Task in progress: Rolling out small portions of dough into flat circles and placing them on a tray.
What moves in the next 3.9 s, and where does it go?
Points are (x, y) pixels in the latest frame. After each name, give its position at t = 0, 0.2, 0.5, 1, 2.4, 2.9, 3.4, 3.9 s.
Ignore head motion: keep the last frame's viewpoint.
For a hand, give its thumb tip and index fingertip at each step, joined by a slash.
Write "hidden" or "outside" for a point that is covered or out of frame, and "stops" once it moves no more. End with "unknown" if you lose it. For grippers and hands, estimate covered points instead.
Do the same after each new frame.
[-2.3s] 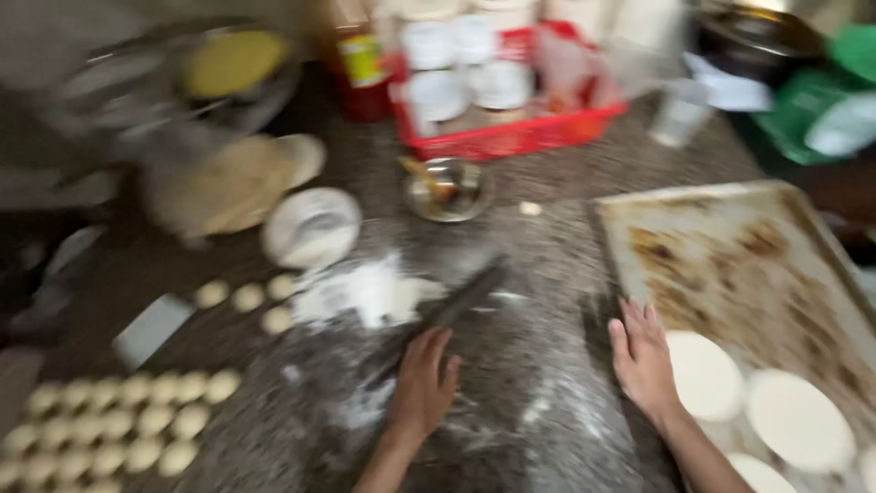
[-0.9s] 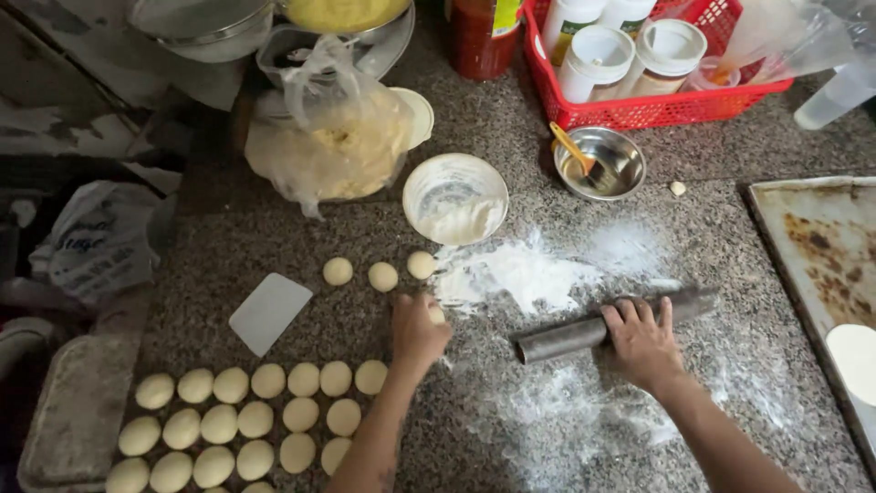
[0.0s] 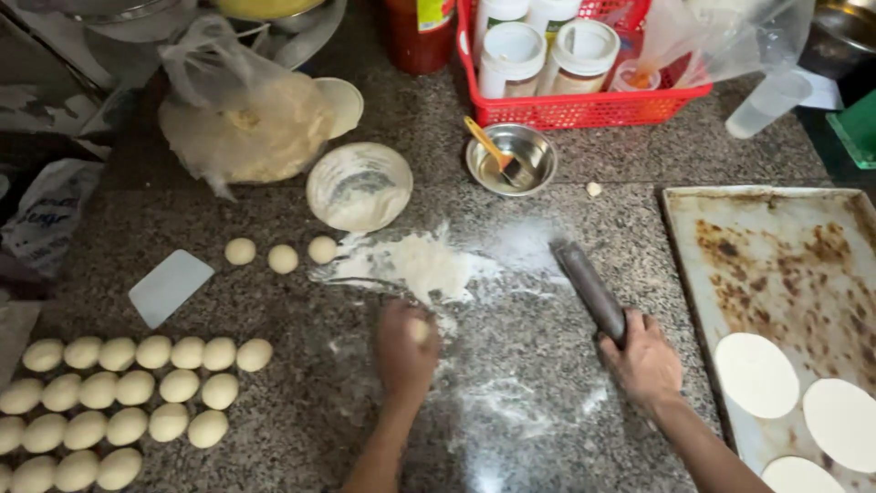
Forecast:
small portion of dough: (416, 330) (435, 331) (462, 333) (508, 336) (509, 342) (510, 347) (510, 352) (528, 349)
left hand: (432, 319)/(419, 310) (491, 330)/(487, 319) (541, 315)/(531, 301) (497, 298)/(523, 308) (512, 306)/(526, 326) (545, 317)/(529, 282) (451, 255)/(429, 233) (555, 308)/(542, 286)

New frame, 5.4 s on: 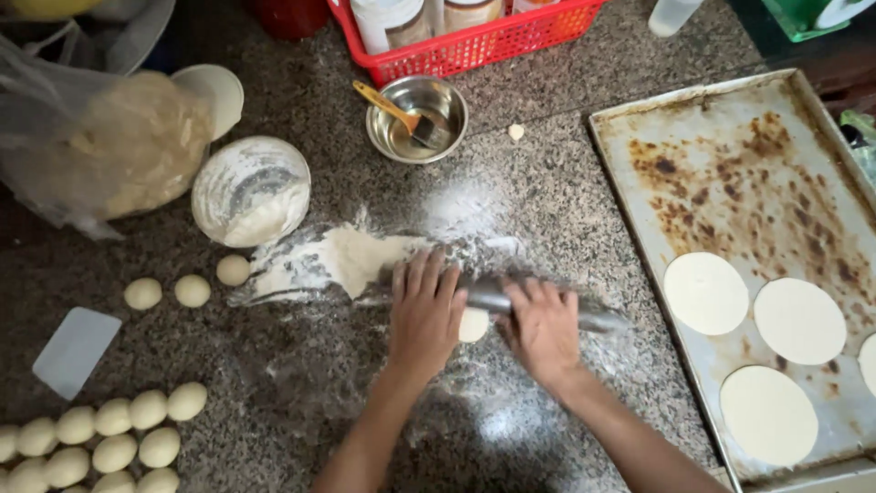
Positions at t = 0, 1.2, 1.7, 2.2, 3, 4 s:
dark rolling pin: (501, 299) (553, 277) (553, 273) (504, 324) (494, 315) (509, 323)
small portion of dough: (471, 323) (477, 308) (460, 300) (477, 303) stops
left hand: (461, 292)/(445, 258) (486, 307)/(467, 272) (478, 312)/(473, 297) (458, 328)/(445, 292) (457, 336)/(455, 299) (454, 324)/(443, 287)
right hand: (506, 315)/(513, 289) (541, 292)/(558, 255) (544, 290)/(562, 253) (504, 343)/(494, 304) (488, 336)/(494, 286) (507, 340)/(508, 299)

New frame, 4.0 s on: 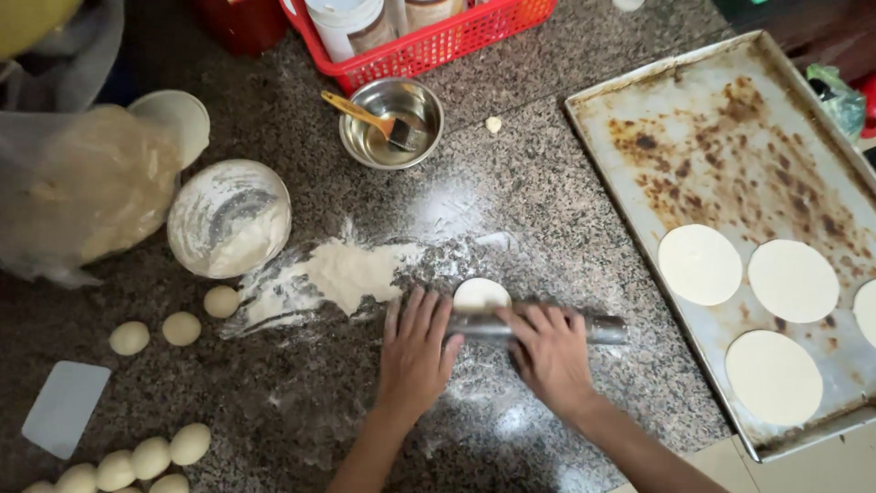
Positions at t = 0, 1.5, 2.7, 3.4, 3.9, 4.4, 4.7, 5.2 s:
dark rolling pin: (506, 327) (568, 266) (512, 326) (578, 257) (504, 306) (507, 302) (545, 305) (572, 273)
small portion of dough: (480, 307) (504, 311) (487, 289) (512, 305) (486, 294) (486, 294) (486, 294) (461, 308)
left hand: (452, 335)/(436, 299) (493, 299)/(489, 296) (465, 363)/(471, 328) (497, 300)/(492, 295) (458, 283)/(438, 246) (469, 308)/(456, 274) (462, 310)/(456, 276) (440, 301)/(436, 297)
right hand: (507, 344)/(502, 303) (567, 292)/(587, 250) (519, 337)/(502, 295) (572, 279)/(594, 236) (493, 292)/(503, 251) (494, 312)/(508, 262) (542, 329)/(535, 293) (562, 291)/(583, 250)

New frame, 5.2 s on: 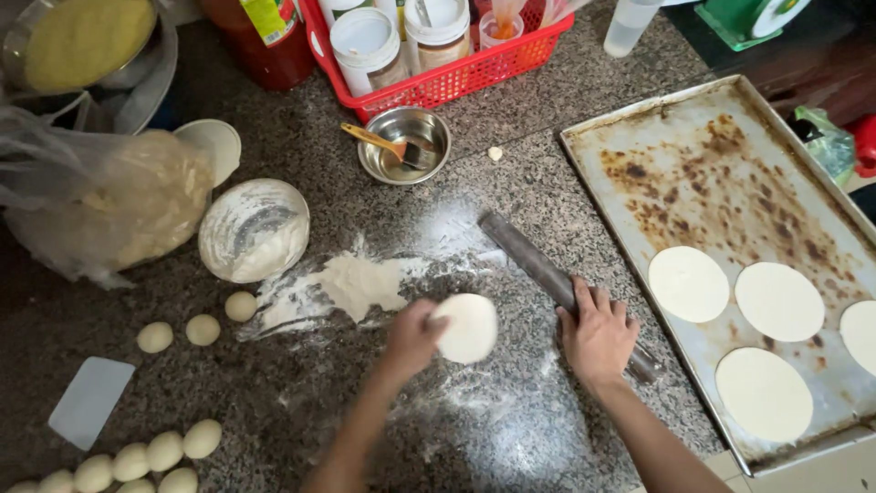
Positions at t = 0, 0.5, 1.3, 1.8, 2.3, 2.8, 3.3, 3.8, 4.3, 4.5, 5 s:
dark rolling pin: (569, 296) (557, 303) (506, 298) (565, 321) (582, 291) (511, 332) (508, 322) (596, 300) (554, 296) (514, 347) (507, 293)
small portion of dough: (464, 327) (487, 325) (491, 320) (491, 320) (512, 326) (492, 306) (492, 306) (500, 313) stops
left hand: (443, 319)/(440, 316) (520, 352)/(502, 313) (468, 267)/(449, 229) (479, 321)/(465, 283) (500, 312)/(499, 313) (469, 320)/(452, 285) (472, 329)/(464, 296) (509, 296)/(491, 262) (458, 325)/(441, 298) (462, 353)/(451, 316) (465, 241)/(449, 209)
right hand: (559, 313)/(580, 274) (552, 322)/(570, 286) (495, 272)/(521, 228) (559, 342)/(571, 303) (576, 312)/(600, 277) (509, 326)/(514, 287) (499, 334)/(510, 284) (586, 321)/(607, 283) (551, 316)/(561, 280) (518, 362)/(509, 322) (501, 252)/(527, 210)

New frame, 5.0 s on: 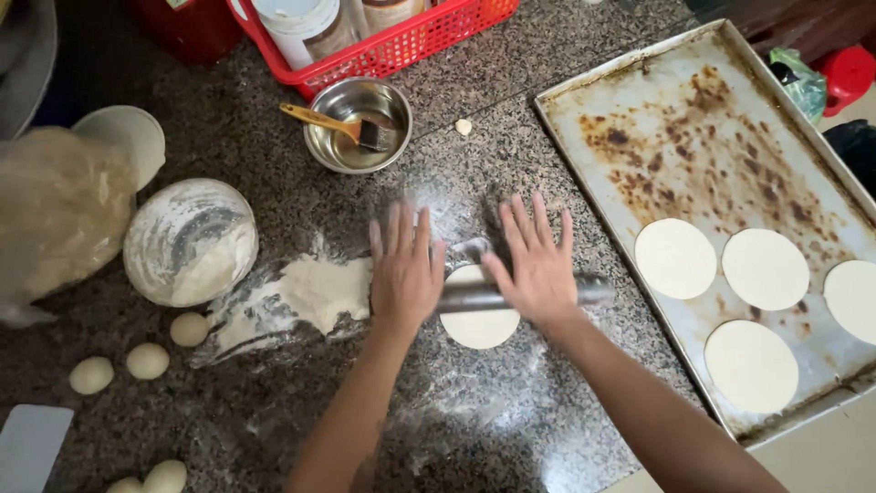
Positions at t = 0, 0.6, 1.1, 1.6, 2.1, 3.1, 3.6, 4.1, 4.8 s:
dark rolling pin: (493, 296) (579, 303) (585, 283) (502, 330) (505, 335) (558, 294) (498, 303) (497, 305) (579, 302)
small portion of dough: (479, 308) (485, 310) (500, 325) (487, 311) stops
left hand: (443, 241)/(421, 205) (476, 310)/(457, 271) (485, 324)/(481, 324) (456, 310)/(435, 273) (459, 349)/(449, 310) (452, 327)/(435, 297) (454, 251)/(428, 208) (460, 268)/(439, 222) (477, 313)/(453, 276)
right hand: (484, 250)/(509, 200) (567, 325)/(581, 284) (576, 302)/(601, 264) (496, 318)/(502, 272) (487, 356)/(492, 298) (549, 315)/(561, 269) (494, 257)/(516, 209) (499, 267)/(518, 221) (571, 332)/(590, 291)

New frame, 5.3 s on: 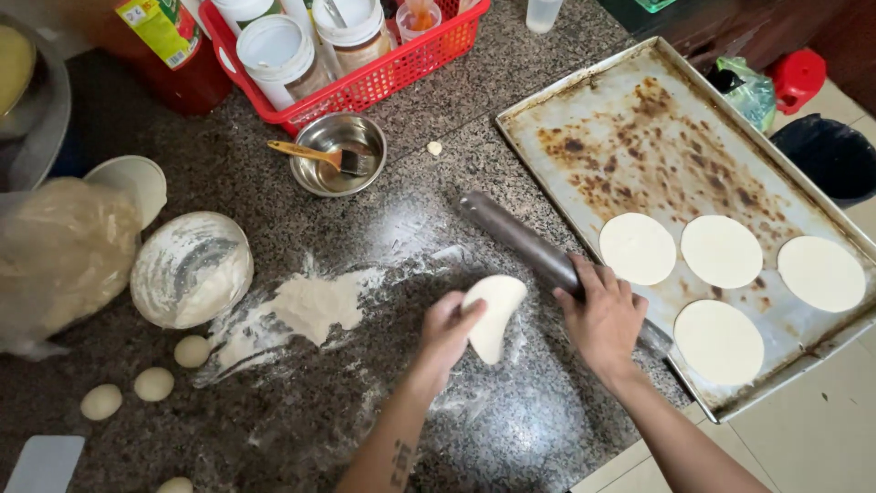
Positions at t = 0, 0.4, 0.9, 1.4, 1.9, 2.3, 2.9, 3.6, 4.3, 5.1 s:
dark rolling pin: (567, 274) (483, 348) (477, 310) (546, 293) (564, 271) (481, 338) (478, 317) (577, 286) (480, 338) (514, 317)
small portion of dough: (493, 315) (465, 307) (465, 307) (470, 311) (493, 310) (463, 300) (463, 300) (472, 307) stops
left hand: (484, 306)/(484, 314) (438, 359)/(421, 325) (435, 286)/(417, 253) (455, 313)/(427, 282) (481, 303)/(483, 308) (436, 351)/(421, 321) (441, 326)/(429, 293) (470, 286)/(461, 287) (441, 343)/(420, 310) (433, 326)/(421, 291)
right hand: (557, 294)/(577, 256) (487, 364)/(482, 322) (469, 292)/(485, 244) (542, 313)/(557, 276) (555, 292)/(572, 254) (489, 356)/(482, 318) (469, 326)/(474, 272) (566, 305)/(586, 269) (483, 349)/(482, 304) (516, 339)/(511, 295)

